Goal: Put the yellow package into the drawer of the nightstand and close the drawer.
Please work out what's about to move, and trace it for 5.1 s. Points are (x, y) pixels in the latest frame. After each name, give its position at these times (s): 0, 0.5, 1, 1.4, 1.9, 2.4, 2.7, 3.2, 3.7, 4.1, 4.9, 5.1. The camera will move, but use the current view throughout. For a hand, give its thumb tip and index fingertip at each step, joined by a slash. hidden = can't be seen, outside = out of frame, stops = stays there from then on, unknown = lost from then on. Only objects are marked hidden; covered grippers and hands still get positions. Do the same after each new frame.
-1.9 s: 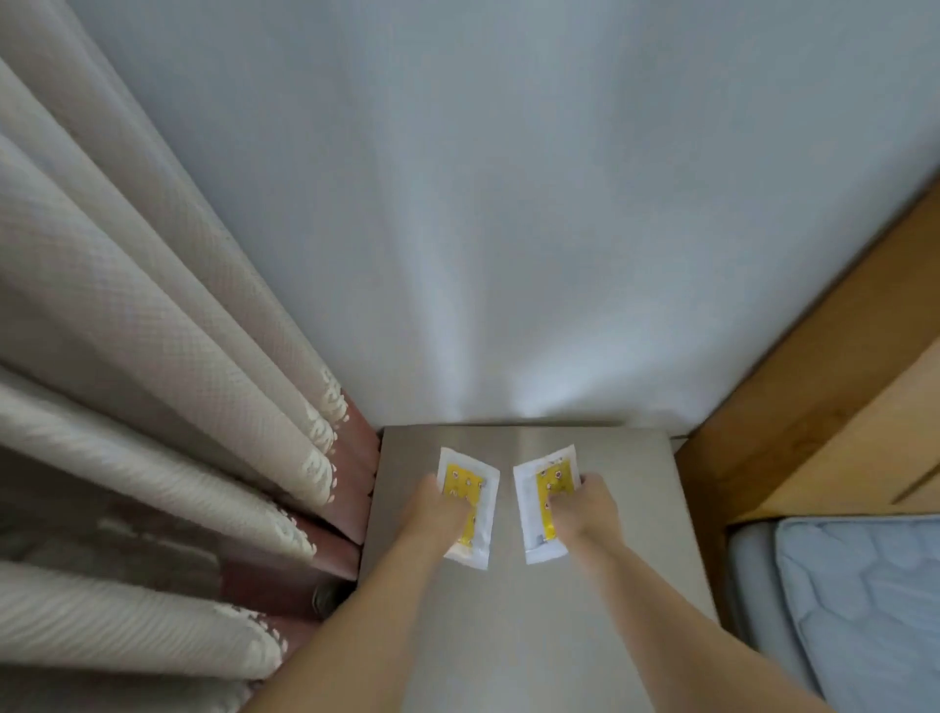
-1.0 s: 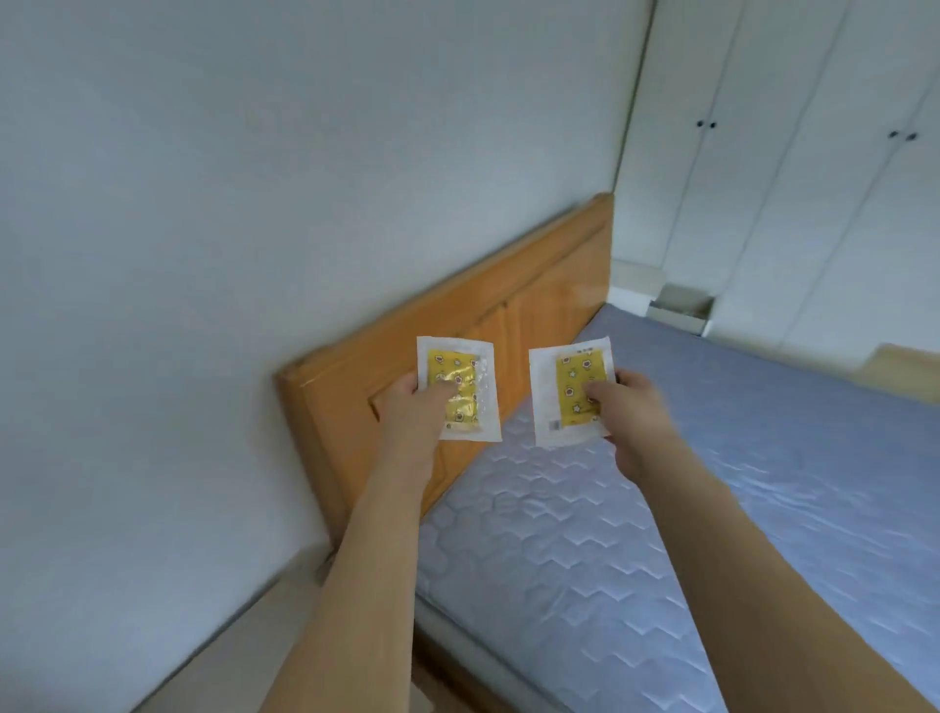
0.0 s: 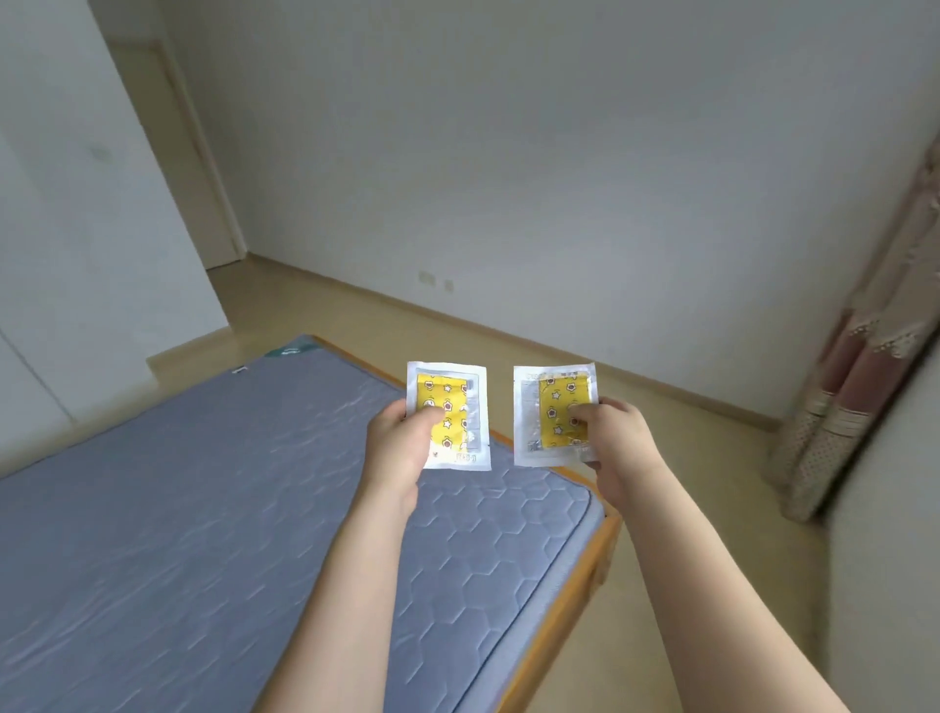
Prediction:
yellow package with white border: (448, 416) (616, 259) (693, 206) (631, 197) (542, 170) (471, 157) (431, 165) (362, 162) (296, 167) (234, 184) (87, 199) (50, 202)
yellow package with white border: (557, 415) (677, 277) (743, 220) (671, 205) (570, 170) (493, 155) (451, 160) (380, 157) (312, 164) (247, 175) (99, 192) (59, 197)
left hand: (440, 411)/(445, 402) (598, 276)/(601, 275) (672, 225)/(675, 222) (613, 214)/(614, 212) (528, 182)/(528, 181) (462, 165)/(460, 164) (424, 171)/(422, 170) (356, 167)/(354, 166) (294, 171)/(292, 170) (233, 184)/(230, 184) (89, 194)/(85, 194) (54, 196)/(48, 194)
right hand: (579, 415)/(568, 402) (690, 284)/(680, 279) (750, 227)/(743, 220) (675, 215)/(667, 210) (570, 179)/(566, 173) (493, 163)/(488, 158) (449, 167)/(447, 162) (380, 163)/(377, 158) (312, 170)/(308, 167) (247, 180)/(243, 178) (98, 194)/(94, 193) (58, 199)/(56, 196)

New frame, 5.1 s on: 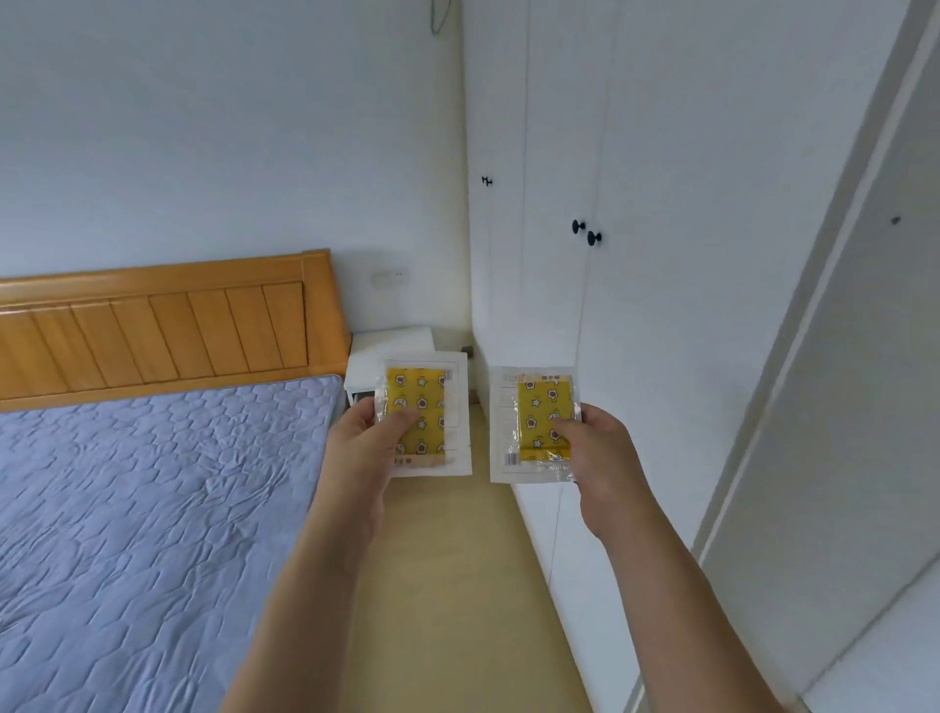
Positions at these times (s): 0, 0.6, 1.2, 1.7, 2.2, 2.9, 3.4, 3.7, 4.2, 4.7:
yellow package with white border: (421, 413) (362, 302) (355, 295) (366, 356) (372, 427) (366, 428) (366, 413) (366, 413) hidden hidden
yellow package with white border: (536, 423) (423, 294) (396, 293) (386, 339) (386, 411) (381, 415) (378, 393) stops
white nightstand drawer: (358, 400) (358, 400) (358, 400) (358, 400) (358, 400) (358, 400) (383, 390) (383, 391) (384, 384) (384, 374)
left hand: (416, 412)/(419, 396) (358, 296)/(360, 292) (348, 287)/(349, 286) (360, 356)/(361, 357) (365, 428)/(360, 428) (365, 439)/(367, 436) (380, 431)/(379, 429) (380, 435)/(381, 428) (381, 429)/(382, 409) (383, 415)/(377, 385)
right hand: (559, 425)/(540, 414) (436, 298)/(427, 292) (404, 301)/(400, 303) (398, 360)/(400, 356) (400, 431)/(399, 433) (398, 440)/(396, 440) (392, 426)/(399, 425) (396, 428)/(397, 422) (394, 423)/(394, 408) (393, 411)/(400, 382)

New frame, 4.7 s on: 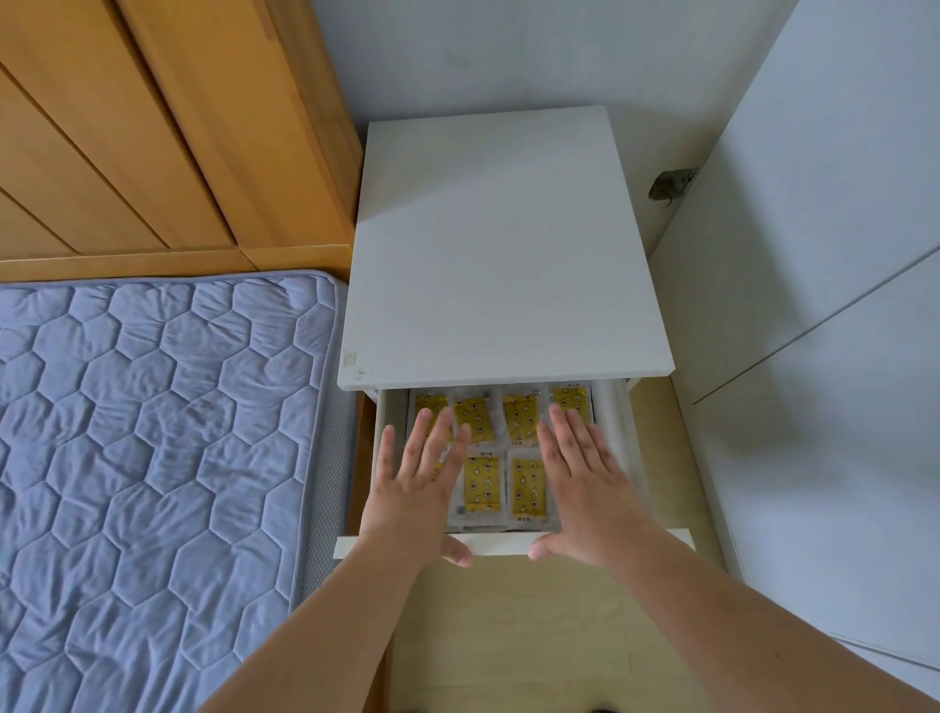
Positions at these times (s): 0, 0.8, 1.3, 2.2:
white nightstand drawer: (508, 473) (505, 434) (498, 418) (497, 402)
left hand: (481, 548)/(460, 420) (477, 452)/(456, 358) (451, 420)/(452, 331) (439, 393)/(459, 318)
right hand: (520, 546)/(548, 414) (522, 448)/(557, 342) (528, 416)/(552, 313) (551, 381)/(554, 303)

